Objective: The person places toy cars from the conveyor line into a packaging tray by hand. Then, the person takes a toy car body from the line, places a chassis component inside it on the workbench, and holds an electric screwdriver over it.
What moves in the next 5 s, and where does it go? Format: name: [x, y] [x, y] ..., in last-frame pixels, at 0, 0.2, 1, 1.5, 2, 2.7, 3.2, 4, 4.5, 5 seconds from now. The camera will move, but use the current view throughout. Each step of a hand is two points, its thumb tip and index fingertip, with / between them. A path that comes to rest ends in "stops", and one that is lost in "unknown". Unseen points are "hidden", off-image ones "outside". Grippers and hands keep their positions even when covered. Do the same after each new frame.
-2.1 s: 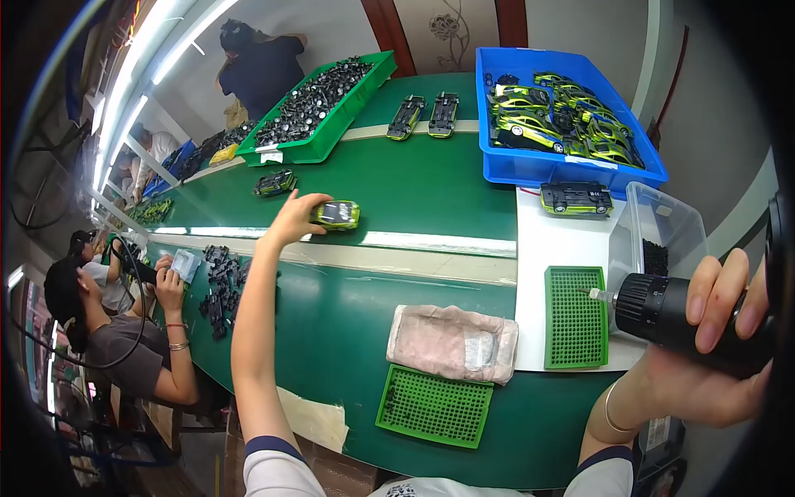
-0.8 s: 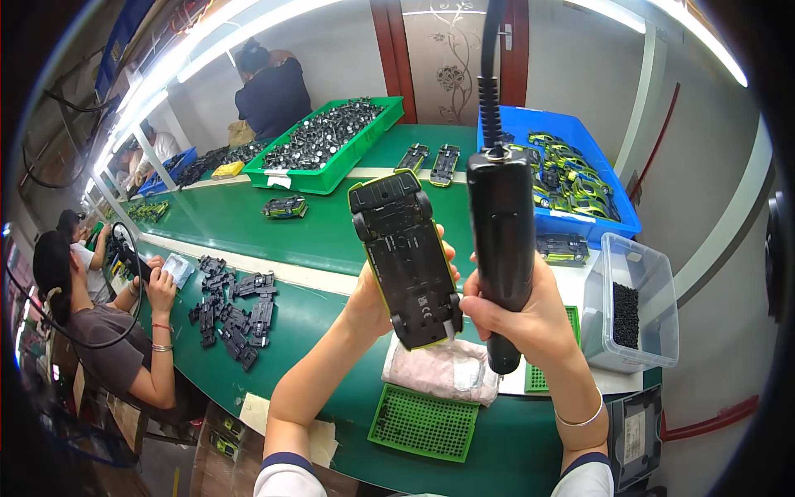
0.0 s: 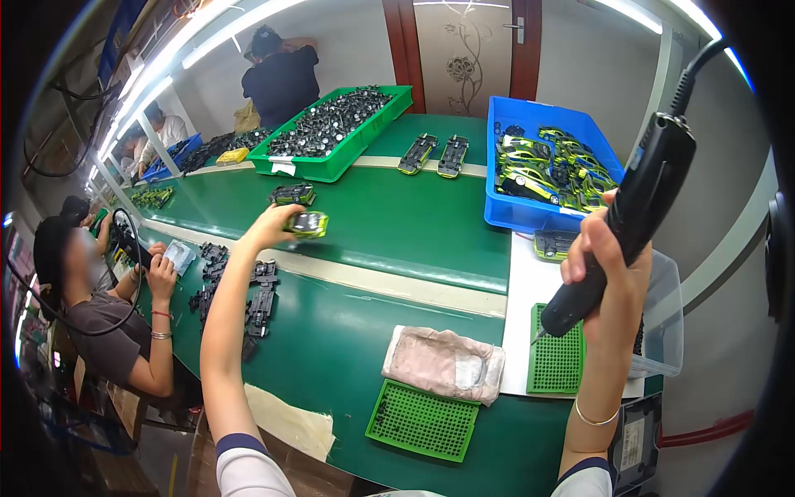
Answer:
black electric screwdriver: [625, 224] [628, 223] [668, 244] [666, 254] [680, 263] [646, 241] [465, 284] [562, 246] [619, 226] [637, 251]
lime green and black toy car: [306, 225] [305, 236] [378, 248] [352, 247] [477, 261] [299, 231] [348, 322] [250, 406] [309, 329] [282, 376]
left hand: [294, 242]/[304, 211] [293, 252]/[305, 224] [379, 253]/[366, 219] [342, 237]/[342, 227] [476, 279]/[486, 227] [292, 254]/[303, 224] [318, 349]/[374, 288] [263, 432]/[229, 393] [317, 328]/[269, 283] [289, 405]/[233, 357]
right hand: [595, 220]/[602, 193] [600, 223]/[607, 193] [652, 242]/[654, 202] [648, 251]/[655, 204] [668, 263]/[672, 212] [615, 247]/[623, 208] [434, 343]/[447, 283] [514, 296]/[532, 229] [586, 268]/[589, 208] [617, 259]/[616, 203]

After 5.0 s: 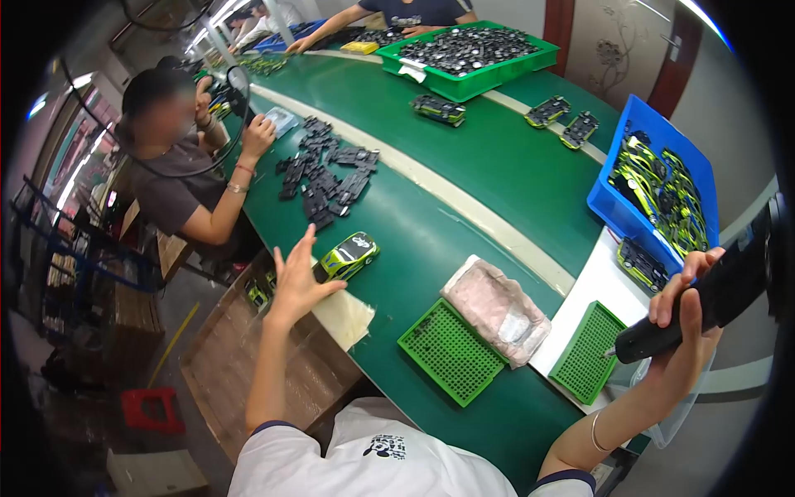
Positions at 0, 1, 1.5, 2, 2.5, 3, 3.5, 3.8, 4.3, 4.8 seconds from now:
black electric screwdriver: [706, 301] [722, 284] [691, 259] [688, 262] [691, 260] [691, 257] [712, 273] [715, 278] [719, 278] [716, 286]
lime green and black toy car: [348, 257] [483, 82] [626, 286] [633, 291] [641, 298] [645, 302] [672, 253] [322, 271] [448, 208] [306, 277]
left hand: [342, 287]/[309, 224] [437, 126]/[487, 112] [538, 266]/[598, 273] [548, 272]/[604, 273] [545, 278]/[590, 270] [548, 287]/[593, 268] [512, 270]/[504, 183] [310, 295]/[287, 244] [446, 208]/[421, 143] [313, 304]/[297, 249]
right hand: [691, 294]/[708, 251] [702, 282]/[717, 248] [636, 281]/[666, 234] [639, 296]/[654, 241] [642, 293]/[658, 245] [646, 285]/[661, 246] [693, 255]/[707, 241] [701, 259]/[716, 242] [703, 258]/[720, 245] [704, 266]/[719, 245]

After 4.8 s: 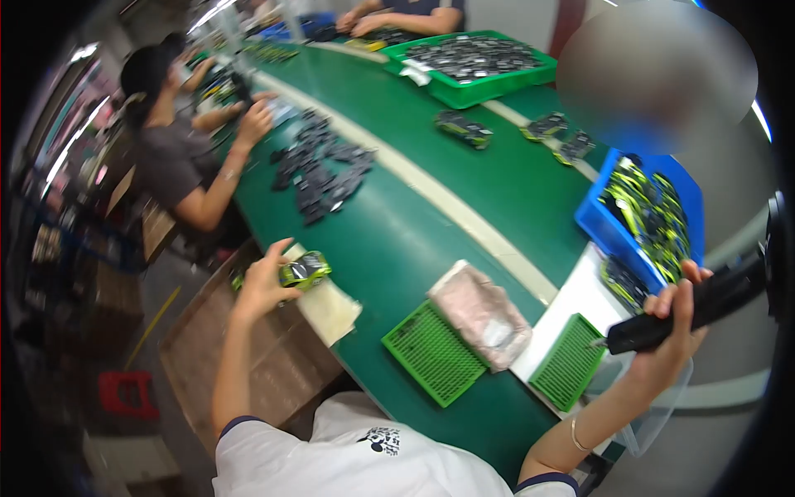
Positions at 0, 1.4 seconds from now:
black electric screwdriver: [696, 306] [680, 395]
lime green and black toy car: [302, 270] [233, 318]
left hand: [300, 297]/[288, 241] [469, 466]/[484, 466]
right hand: [685, 287]/[701, 268] [676, 442]/[706, 370]

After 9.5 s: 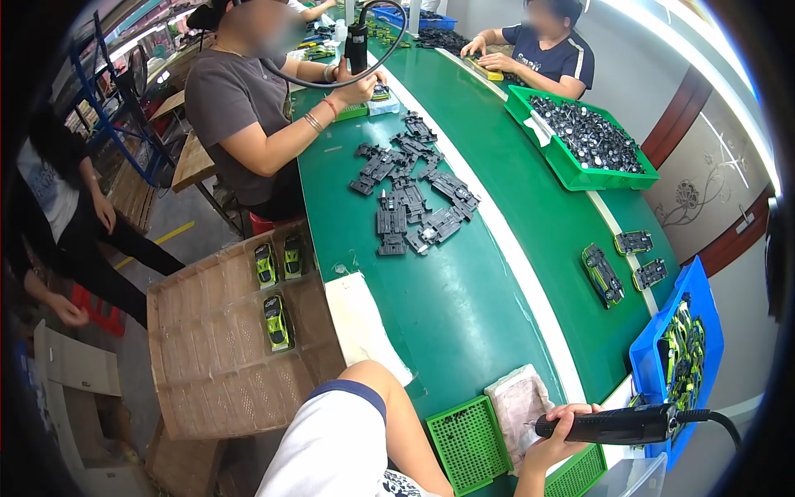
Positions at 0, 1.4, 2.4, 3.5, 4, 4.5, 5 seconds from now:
lime green and black toy car: [602, 276] [602, 276] [602, 276] [602, 276] [602, 276] [602, 276] [597, 315]

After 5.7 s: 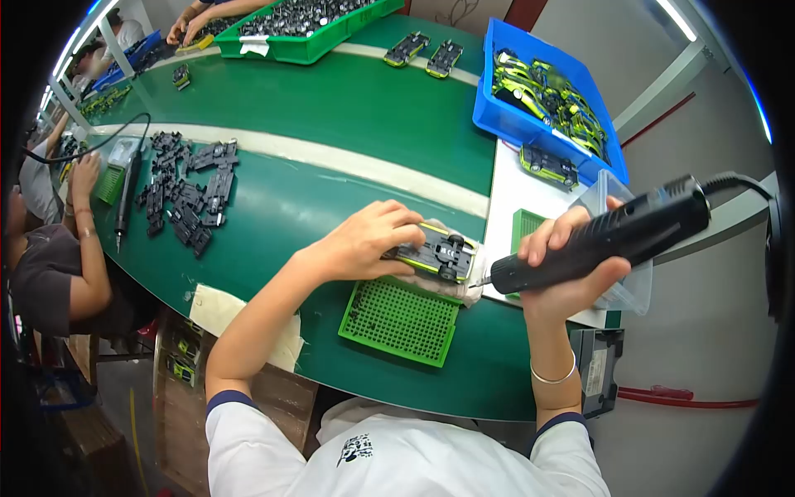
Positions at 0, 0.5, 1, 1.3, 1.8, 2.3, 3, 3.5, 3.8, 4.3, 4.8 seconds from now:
black electric screwdriver: [599, 241] [523, 281] [516, 276] [536, 226] [475, 149] [571, 163] [618, 150] [608, 142] [560, 140] [458, 144] [420, 142]
lime green and black toy car: [430, 251] [433, 254] [421, 248] [416, 246] [424, 249] [424, 250] [414, 254] [416, 258] [419, 256] [417, 250] [416, 249]
left hand: [408, 269]/[417, 244] [413, 269]/[419, 248] [384, 262]/[405, 198] [380, 264]/[405, 209] [387, 240]/[404, 216] [412, 240]/[408, 204] [405, 241]/[389, 214] [400, 238]/[389, 215] [394, 239]/[391, 209] [376, 262]/[395, 206] [376, 259]/[394, 213]
right hand: [634, 271]/[604, 189] [518, 336]/[503, 241] [508, 339]/[492, 240] [551, 321]/[517, 152] [489, 197]/[451, 105] [659, 239]/[588, 85] [710, 211]/[634, 88] [696, 183]/[614, 83] [663, 177]/[576, 75] [519, 192]/[469, 90] [419, 174]/[425, 104]

